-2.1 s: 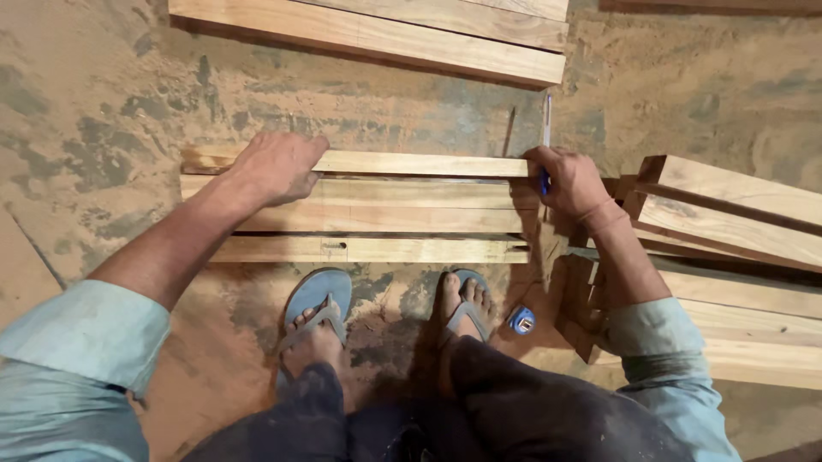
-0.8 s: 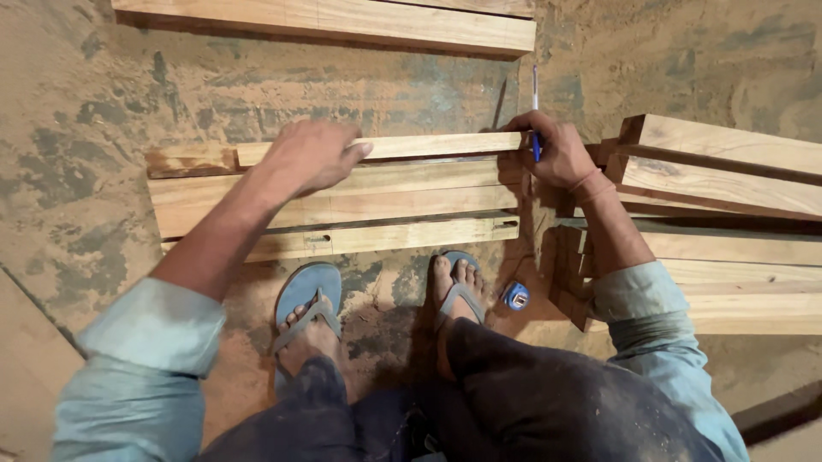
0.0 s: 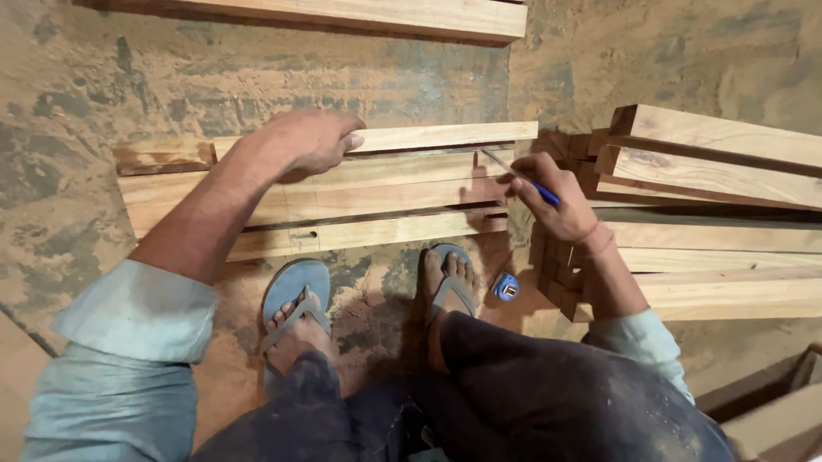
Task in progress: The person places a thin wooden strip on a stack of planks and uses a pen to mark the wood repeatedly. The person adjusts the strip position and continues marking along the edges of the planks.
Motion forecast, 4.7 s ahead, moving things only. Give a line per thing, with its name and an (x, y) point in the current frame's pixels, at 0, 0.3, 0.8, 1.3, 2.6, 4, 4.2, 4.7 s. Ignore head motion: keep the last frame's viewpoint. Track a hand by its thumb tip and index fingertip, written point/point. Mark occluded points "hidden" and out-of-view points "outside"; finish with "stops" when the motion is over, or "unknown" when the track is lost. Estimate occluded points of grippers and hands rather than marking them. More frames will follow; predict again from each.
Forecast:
blue and clear pen: (521, 178) (557, 174) (341, 185) (468, 174) (531, 24) (534, 124) stops
thin wooden strip: (379, 139) (376, 139) (382, 139) (382, 138) (357, 39) (364, 168) stops
pale yellowish wooden plank: (321, 154) (321, 154) (321, 154) (321, 154) (325, 60) (367, 71) stops
left hand: (360, 140)/(354, 144) (364, 136)/(360, 135) (363, 144)/(367, 131) (364, 141)/(358, 132) (252, 58)/(234, 53) (258, 188)/(271, 164) (253, 185)/(268, 164) (254, 181)/(267, 168)
right hand: (516, 182)/(517, 168) (542, 163)/(542, 163) (341, 194)/(333, 178) (464, 171)/(456, 167) (486, 80)/(504, 35) (516, 159)/(513, 143) (517, 156)/(514, 143) (514, 153)/(515, 144)

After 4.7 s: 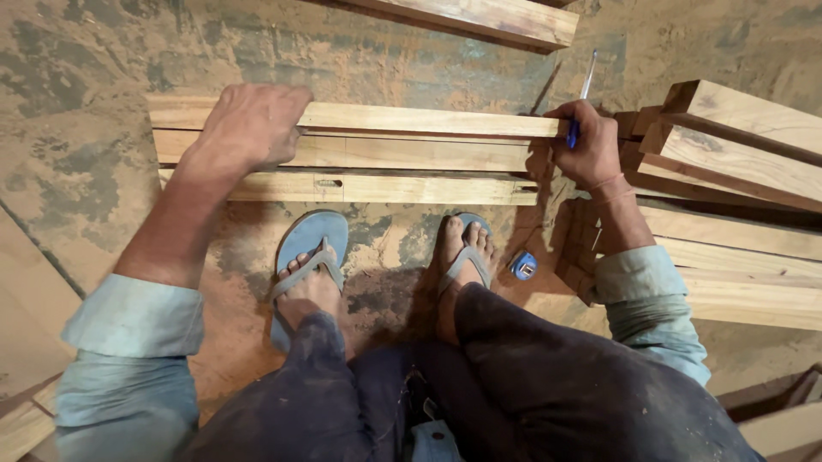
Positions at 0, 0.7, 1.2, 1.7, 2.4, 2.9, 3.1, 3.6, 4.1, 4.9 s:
blue and clear pen: (583, 99) (580, 98) (556, 177) (534, 190) (484, 173) (576, 139) (573, 132) (577, 83) outside (541, 119)
thin wooden strip: (401, 121) (401, 121) (401, 121) (404, 122) (411, 117) (410, 123) (408, 113) outside (397, 21) (397, 151)
wooden plank with dark reddish streak: (349, 126) (349, 126) (349, 126) (349, 126) (349, 126) (353, 125) (353, 117) (356, 14) (357, 6) (357, 6)
left hand: (284, 120)/(297, 108) (388, 112)/(379, 116) (388, 113)/(378, 117) (393, 119)/(387, 117) (398, 120)/(392, 110) (213, 96)/(156, 76) (191, 73)/(147, 66) outside outside (293, 145)/(304, 138)
right hand: (554, 125)/(556, 115) (550, 132)/(555, 113) (550, 188)/(546, 162) (526, 191)/(521, 171) (481, 181)/(475, 161) (558, 127)/(567, 125) (553, 121)/(566, 118) (554, 64)/(573, 58) (547, 44)/(567, 12) (536, 168)/(534, 145)

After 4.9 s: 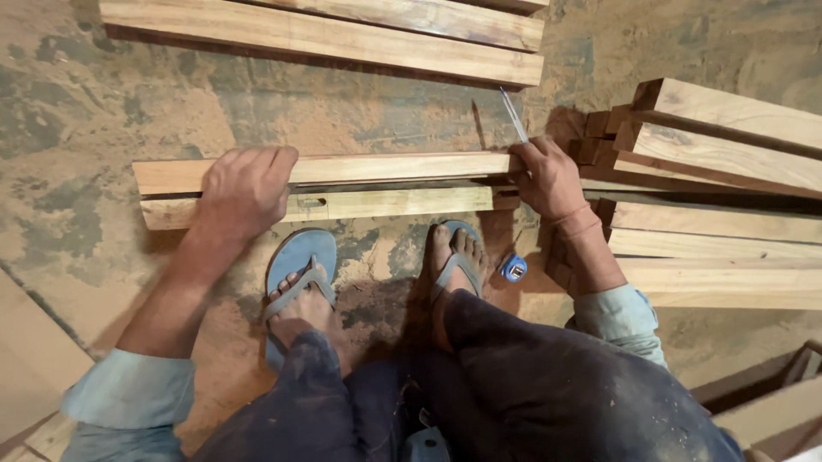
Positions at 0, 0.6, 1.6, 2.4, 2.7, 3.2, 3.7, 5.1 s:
blue and clear pen: (518, 124) (520, 128) (529, 123) (532, 121) (531, 120) (532, 120) (525, 123) (497, 217)
left hand: (275, 167)/(285, 159) (285, 179)/(289, 161) (363, 176)/(349, 167) (259, 181)/(281, 167) (256, 175)/(281, 168) (305, 198)/(292, 170) (371, 164)/(376, 156) (373, 170)/(379, 151)
right hand: (517, 172)/(513, 150) (524, 172)/(513, 149) (509, 179)/(519, 151) (512, 174)/(522, 151) (515, 174)/(523, 152) (512, 174)/(521, 152) (519, 176)/(516, 153) (486, 217)/(479, 201)

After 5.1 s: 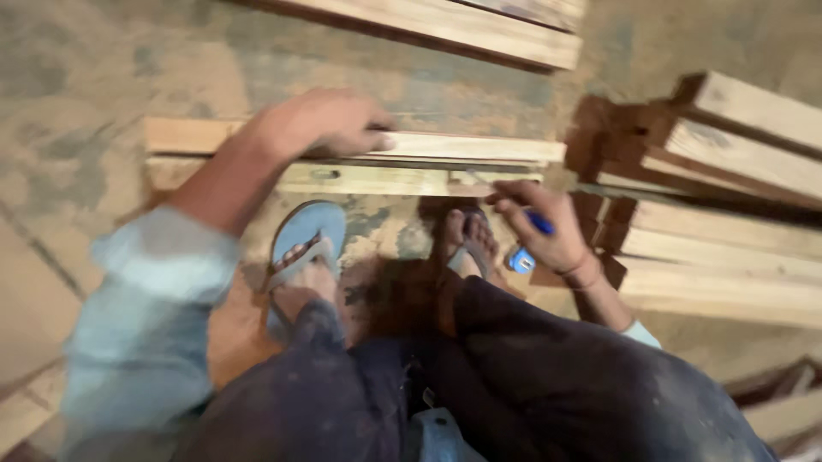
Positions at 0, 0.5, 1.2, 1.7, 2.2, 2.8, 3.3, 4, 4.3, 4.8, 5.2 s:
blue and clear pen: (514, 205) (378, 192) (566, 160) (587, 82) (592, 130) (554, 235) (519, 255) (552, 175) (560, 160) (558, 160) (553, 188)
thin wooden strip: (408, 145) (409, 146) (392, 143) (402, 23) (403, 88) (397, 222) (403, 279) (379, 272) stops
wooden plank with mortise slots: (349, 178) (349, 178) (349, 178) (349, 178) (349, 178) (349, 178) (349, 178) (355, 170) (354, 155) (357, 150) (359, 174)
pinkish wooden plank: (347, 145) (347, 145) (347, 145) (340, 30) (356, 55) stops
left hand: (389, 145)/(396, 126) (393, 153)/(399, 135) (202, 111)/(153, 114) outside (274, 54)/(278, 57) (279, 221)/(281, 209) (321, 303)/(315, 279) (231, 169)/(161, 131) (222, 134)/(149, 115) (215, 130)/(150, 113) (221, 151)/(165, 143)
right hand: (502, 204)/(497, 188) (369, 193)/(364, 177) (549, 141)/(555, 136) (572, 55)/(581, 62) (565, 111)/(583, 105) (525, 224)/(545, 212) (505, 253)/(518, 246) (524, 182)/(549, 160) (531, 157)/(553, 143) (530, 154)/(552, 144) (528, 177)/(548, 172)

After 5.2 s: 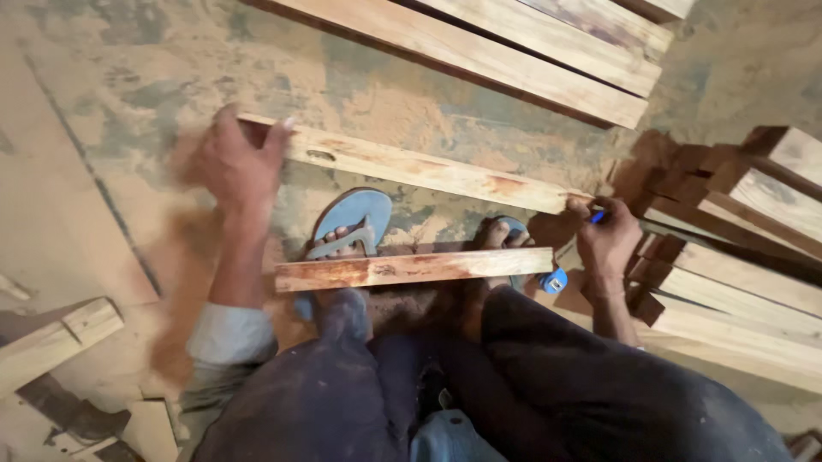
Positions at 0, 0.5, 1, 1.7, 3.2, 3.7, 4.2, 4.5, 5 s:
blue and clear pen: (598, 216) (630, 204) (641, 152) (644, 95) (677, 98) (684, 73) (717, 12) outside outside
wooden plank with dark reddish streak: (520, 32) (520, 32) (520, 32) outside (424, 116) stops
pinkish wooden plank: (456, 50) (456, 50) (448, 62) (422, 140) stops
wooden plank with brown end: outside outside outside outside outside outside (437, 46) stops
left hand: (288, 125)/(238, 108) (266, 113)/(220, 88) (268, 31)/outside outside outside outside outside outside outside
right hand: (576, 201)/(596, 199) (610, 176)/(628, 171) (617, 124)/(639, 119) (617, 78)/(660, 61) (654, 65)/(684, 55) (650, 47)/(679, 44) outside outside outside

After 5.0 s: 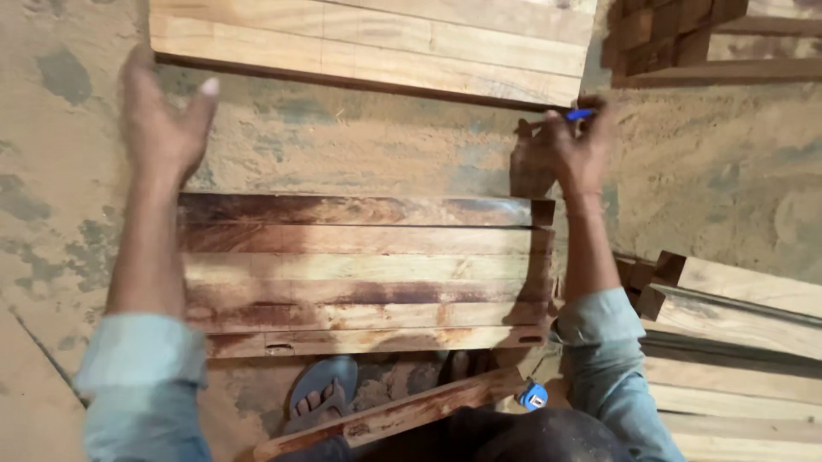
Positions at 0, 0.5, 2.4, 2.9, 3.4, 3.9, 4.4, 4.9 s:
blue and clear pen: (581, 114) (581, 173) (607, 18) (506, 97) (518, 219) (514, 369) (525, 328) (524, 283)
thin wooden strip: (392, 417) (392, 417) (392, 417) (392, 417) (392, 417) (381, 422) (367, 406) (357, 311)
orange-toned wooden plank: (366, 62) (367, 169) (332, 179) stops
pale wooden plank: hidden outside outside (356, 103) hidden hidden hidden hidden
left hand: (216, 81)/(129, 33) (186, 135)/(142, 158) outside unknown
right hand: (544, 98)/(580, 85) (555, 144)/(578, 145) outside (476, 63)/(495, 66) (501, 210)/(514, 192) (482, 383)/(492, 357) (508, 364)/(505, 335) (500, 299)/(508, 288)

